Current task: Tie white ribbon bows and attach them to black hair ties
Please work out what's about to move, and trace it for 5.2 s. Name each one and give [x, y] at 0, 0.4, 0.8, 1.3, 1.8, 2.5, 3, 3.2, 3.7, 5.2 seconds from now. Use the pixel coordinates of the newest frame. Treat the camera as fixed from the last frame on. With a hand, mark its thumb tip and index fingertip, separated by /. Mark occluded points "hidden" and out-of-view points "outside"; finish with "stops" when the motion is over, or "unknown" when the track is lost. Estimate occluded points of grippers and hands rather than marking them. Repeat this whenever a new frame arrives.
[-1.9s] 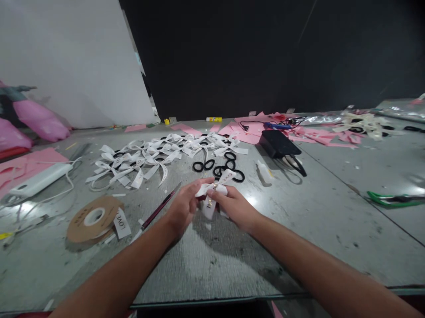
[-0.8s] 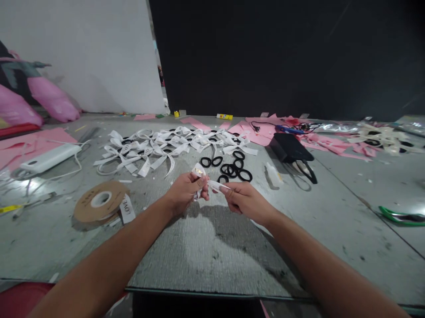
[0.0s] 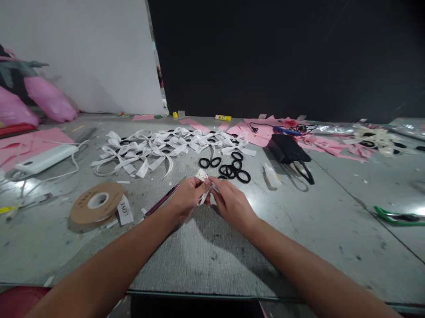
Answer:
white ribbon bow: [206, 185] [205, 183] [212, 180] [217, 186] [217, 185] [216, 184] [219, 182] [217, 181] [216, 181] [222, 180]
left hand: [217, 179]/[211, 191] [217, 177]/[206, 189] [221, 186]/[218, 190] [220, 189]/[219, 187] [216, 178]/[209, 183] [215, 177]/[210, 182] [216, 184]/[217, 186] [216, 184]/[215, 189] [217, 186]/[212, 192] [217, 184]/[216, 183]
right hand: [215, 191]/[205, 179] [214, 189]/[210, 190] [219, 186]/[216, 189] [220, 181]/[219, 190] [222, 177]/[218, 185] [212, 184]/[214, 193] [211, 193]/[212, 190] [216, 185]/[214, 198] [215, 184]/[220, 197] [224, 181]/[230, 188]

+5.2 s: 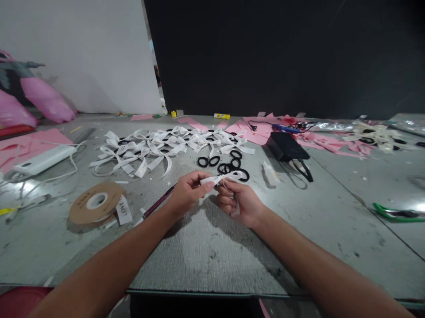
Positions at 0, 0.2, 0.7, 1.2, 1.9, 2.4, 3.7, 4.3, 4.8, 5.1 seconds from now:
left hand: [215, 183]/[214, 182] [217, 186]/[210, 193] [215, 182]/[209, 172] [213, 181]/[205, 168] [218, 185]/[211, 186] [213, 180]/[208, 182] [220, 190]/[219, 187] [213, 181]/[206, 189] [210, 176]/[207, 180] [223, 190]/[218, 184]
right hand: [222, 180]/[228, 187] [219, 180]/[226, 190] [215, 181]/[214, 190] [216, 180]/[216, 187] [213, 187]/[217, 184] [211, 191]/[214, 183] [219, 178]/[219, 185] [228, 169]/[231, 184] [241, 160]/[222, 167] [223, 170]/[219, 176]

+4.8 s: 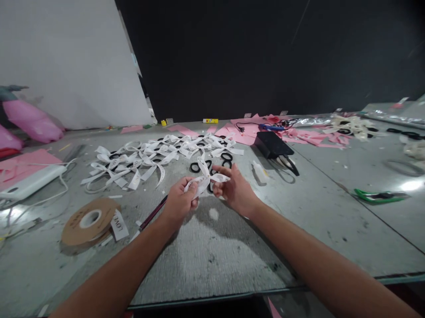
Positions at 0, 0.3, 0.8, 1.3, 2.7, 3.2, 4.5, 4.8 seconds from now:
white ribbon bow: [207, 179] [211, 177] [206, 185] [207, 191] [213, 187] [215, 207] [208, 194] [208, 194]
black hair tie: [212, 185] [212, 185] [212, 185] [212, 185] [212, 185] [212, 185] [221, 173] [212, 170]
small glue bottle with yellow label: [260, 173] [260, 173] [260, 173] [260, 173] [260, 173] [256, 166] [231, 188] [231, 191]
left hand: [202, 182]/[200, 186] [214, 194]/[210, 189] [207, 186]/[203, 189] [205, 191]/[205, 193] [206, 189]/[199, 179] [205, 206]/[200, 211] [224, 179]/[225, 175] [198, 160]/[201, 157]
right hand: [227, 164]/[212, 172] [213, 174]/[211, 181] [213, 177]/[213, 175] [212, 182]/[214, 175] [213, 193]/[207, 169] [255, 169]/[256, 157] [222, 173]/[226, 181] [223, 175]/[225, 184]

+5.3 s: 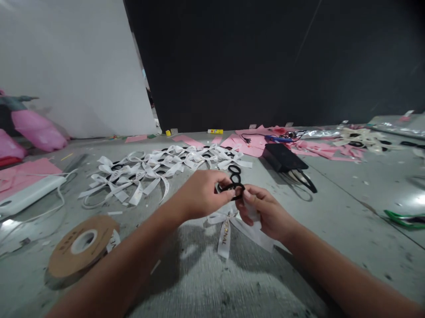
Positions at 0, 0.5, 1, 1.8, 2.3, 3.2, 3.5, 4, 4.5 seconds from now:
black hair tie: [232, 191] [228, 195] [228, 203] [216, 192] [234, 194] [232, 200] [223, 207] [223, 198] [222, 214]
small glue bottle with yellow label: [251, 210] [247, 218] [246, 224] [247, 223] [250, 225] [246, 230] [247, 227] [245, 234] [246, 235]
left hand: [235, 193]/[233, 195] [231, 185]/[226, 195] [242, 195]/[227, 207] [211, 174]/[189, 182] [236, 184]/[228, 199] [235, 184]/[226, 198] [233, 197]/[225, 212] [220, 177]/[205, 193] [229, 198]/[204, 209]
right hand: [242, 193]/[237, 198] [241, 198]/[236, 210] [234, 197]/[233, 212] [236, 194]/[239, 215] [243, 204]/[233, 209] [238, 209]/[227, 213] [231, 202]/[233, 220] [229, 206]/[227, 216] [229, 205]/[231, 225]

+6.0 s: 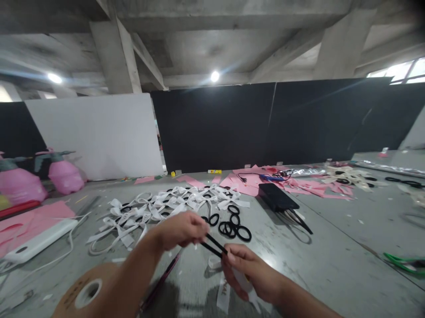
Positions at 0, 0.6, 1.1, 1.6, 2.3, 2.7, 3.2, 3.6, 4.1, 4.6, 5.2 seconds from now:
black hair tie: [214, 246] [220, 260] [221, 257] [220, 255] [219, 262] [220, 254] [217, 247] [223, 242] [223, 234] [222, 237] [220, 241]
small glue bottle with yellow label: [244, 284] [248, 289] [249, 283] [248, 283] [248, 282] [247, 279] [247, 280] [248, 274] [249, 269] [249, 264] [242, 249]
left hand: [215, 229]/[199, 241] [232, 252]/[215, 259] [232, 250]/[215, 269] [235, 239]/[219, 253] [237, 250]/[222, 270] [233, 242]/[220, 253] [221, 228]/[203, 240] [227, 242]/[217, 245] [223, 233]/[215, 234] [225, 229]/[212, 241] [220, 242]/[218, 245]
right hand: [228, 251]/[230, 268] [225, 262]/[231, 279] [229, 251]/[229, 273] [229, 248]/[229, 268] [228, 247]/[231, 271] [230, 241]/[224, 258] [230, 242]/[233, 263] [229, 246]/[232, 256] [232, 242]/[227, 240] [236, 238]/[230, 234] [246, 251]/[240, 224]

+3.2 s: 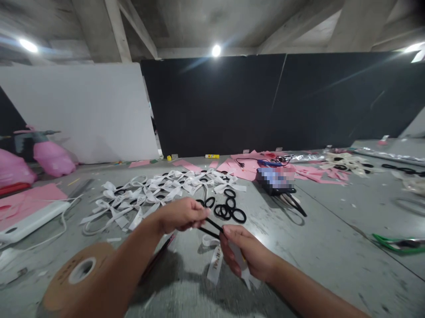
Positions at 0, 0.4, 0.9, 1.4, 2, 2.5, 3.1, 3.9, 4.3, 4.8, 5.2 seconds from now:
black hair tie: [211, 229] [218, 224] [218, 217] [217, 220] [215, 223] [219, 233] [220, 232] [221, 230] [222, 230] [222, 229] [221, 235]
small glue bottle with yellow label: [240, 260] [242, 254] [242, 250] [243, 245] [237, 231] [234, 228] [232, 229] [237, 216] stops
left hand: [216, 211]/[197, 222] [222, 225]/[211, 227] [217, 216]/[210, 217] [220, 212]/[207, 223] [214, 224]/[213, 226] [219, 237]/[210, 239] unknown
right hand: [225, 224]/[227, 244] [224, 228]/[226, 238] [227, 224]/[222, 223] [231, 220]/[225, 216] [240, 233]/[236, 207] [234, 220]/[232, 202] [233, 217]/[229, 204] [238, 205]/[237, 206] [238, 204]/[236, 203] stops

